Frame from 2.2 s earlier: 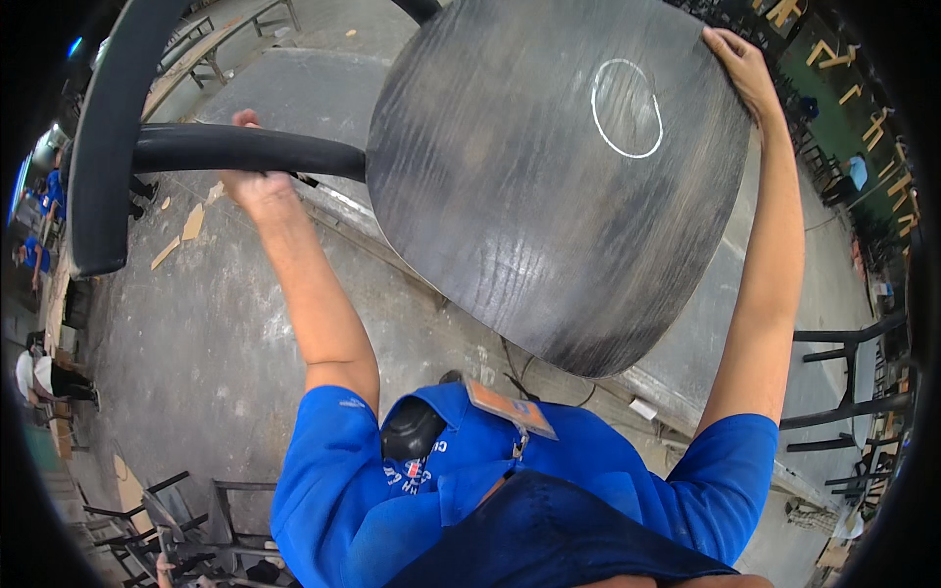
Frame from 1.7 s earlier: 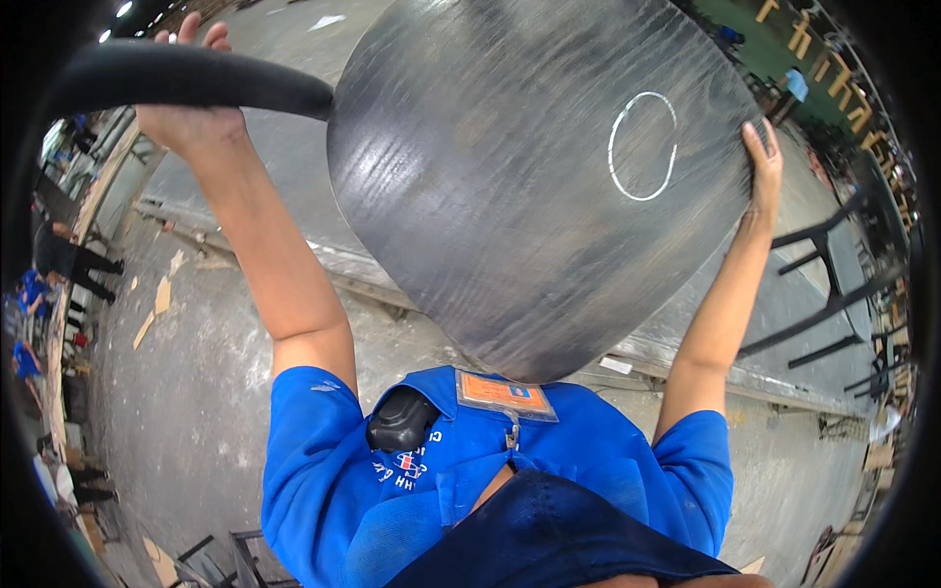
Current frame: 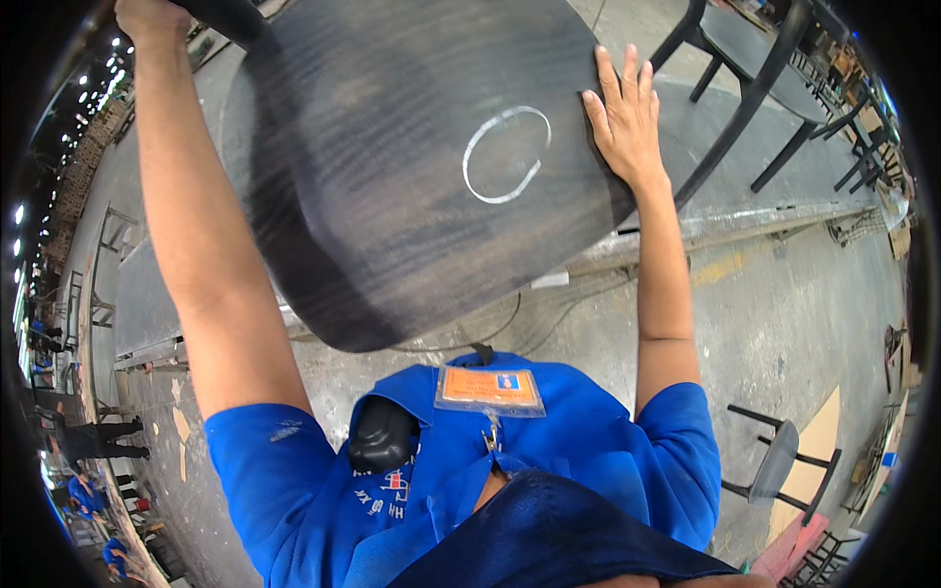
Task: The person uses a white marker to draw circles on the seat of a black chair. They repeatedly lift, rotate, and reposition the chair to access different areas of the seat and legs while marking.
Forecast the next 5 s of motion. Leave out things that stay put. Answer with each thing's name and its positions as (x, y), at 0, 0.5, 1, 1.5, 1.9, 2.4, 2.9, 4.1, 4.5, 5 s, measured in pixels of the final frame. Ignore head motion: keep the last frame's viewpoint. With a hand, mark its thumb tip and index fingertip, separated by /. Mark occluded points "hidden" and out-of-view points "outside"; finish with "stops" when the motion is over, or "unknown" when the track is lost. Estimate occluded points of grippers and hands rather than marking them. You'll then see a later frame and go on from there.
black chair with a white circle on its seat: (434, 162) (403, 162) (407, 162) (419, 162) (410, 142) (398, 128) (382, 110) (380, 104) (375, 100) (376, 82)
white marker: hidden hidden hidden hidden (156, 99) (148, 96) (153, 94) (142, 129) (190, 144) hidden
right hand: (583, 95)/(600, 50) (390, 49)/outside (390, 38)/outside (529, 19)/outside outside (505, 24)/outside (450, 154)/(485, 91) (528, 48)/(550, 20) (539, 34)/(518, 44) (543, 98)/(532, 92)

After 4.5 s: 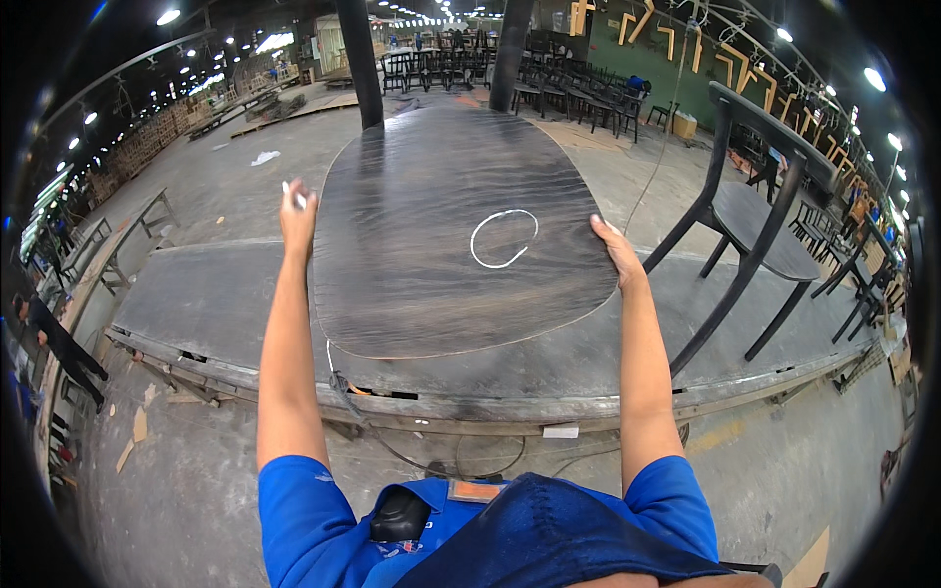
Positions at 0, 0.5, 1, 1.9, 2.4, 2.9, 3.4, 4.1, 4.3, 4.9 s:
black chair with a white circle on its seat: (459, 235) (456, 219) (459, 229) (459, 179) (454, 154) (451, 129) (448, 115) (438, 121) (437, 119) (441, 150)
white marker: (294, 196) hidden hidden hidden (304, 299) (290, 275) (537, 262) (533, 262) (535, 262) hidden
air blow gun with orange trigger and hose: (341, 385) (341, 385) (341, 385) (341, 385) (341, 385) (341, 385) (341, 385) (341, 385) (351, 386) (261, 233)
left hand: (314, 196)/(299, 182) (343, 300)/(350, 294) (337, 307)/(341, 302) (321, 320)/(331, 317) (315, 297)/(309, 292) (313, 271)/(291, 259) (534, 272)/(535, 264) (362, 412)/(341, 407) (372, 406)/(357, 414) (253, 252)/(273, 253)
right hand: (595, 215)/(577, 219) (584, 268)/(575, 261) (590, 295)/(556, 298) (540, 338)/(547, 342) (539, 316)/(546, 321) (536, 286)/(541, 287) (533, 260)/(534, 261) (535, 242)/(537, 245) (534, 242)/(538, 247) (535, 307)/(542, 303)

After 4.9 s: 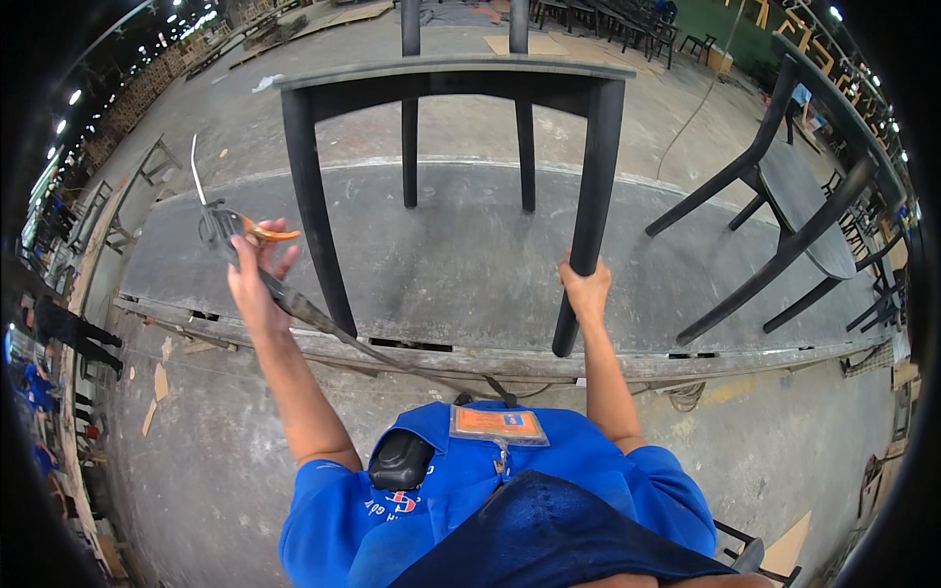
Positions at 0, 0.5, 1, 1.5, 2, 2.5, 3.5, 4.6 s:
black chair with a white circle on its seat: (459, 76) (458, 152) (443, 162) (453, 163) (451, 167) (439, 154) (449, 194) hidden
air blow gun with orange trigger and hose: (232, 231) (259, 214) (244, 91) (354, 11) (193, 213) (388, 356) hidden hidden
left hand: (235, 235)/(261, 226) (276, 225)/(279, 222) (247, 104)/(251, 133) outside (199, 199)/(221, 211) (400, 349)/(395, 356) outside outside
right hand: (566, 262)/(574, 257) (562, 303)/(572, 300) (542, 295)/(553, 290) (542, 298)/(552, 292) (543, 297)/(557, 279) (537, 296)/(553, 282) (536, 306)/(550, 287) unknown

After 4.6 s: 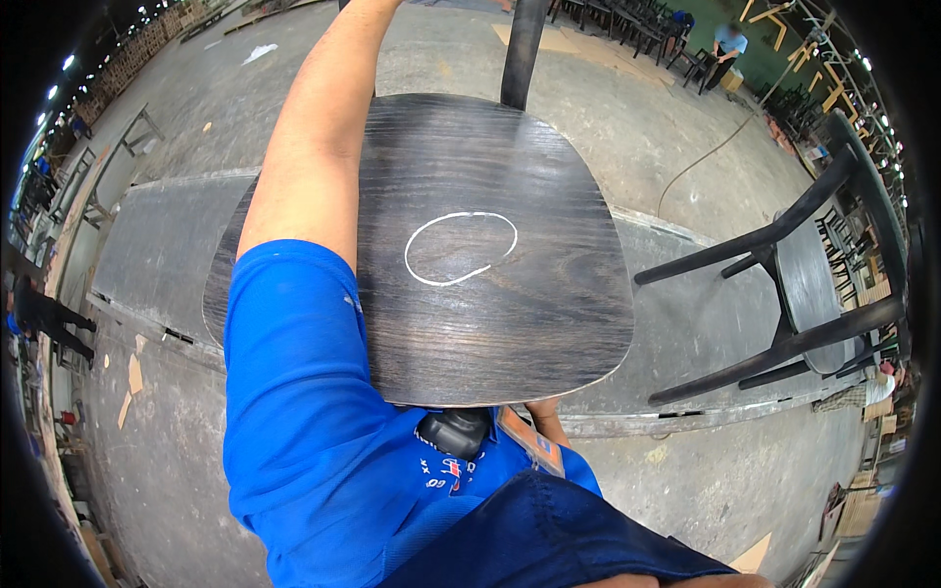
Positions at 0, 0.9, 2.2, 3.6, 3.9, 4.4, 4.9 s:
black chair with a white circle on its seat: hidden hidden (415, 252) (400, 242) (397, 228) (448, 139) (513, 161)
left hand: outside outside (712, 280)/(757, 255) (241, 23)/(251, 14) (241, 312)/(240, 301) (287, 339)/(285, 326) (316, 327)/(272, 308)

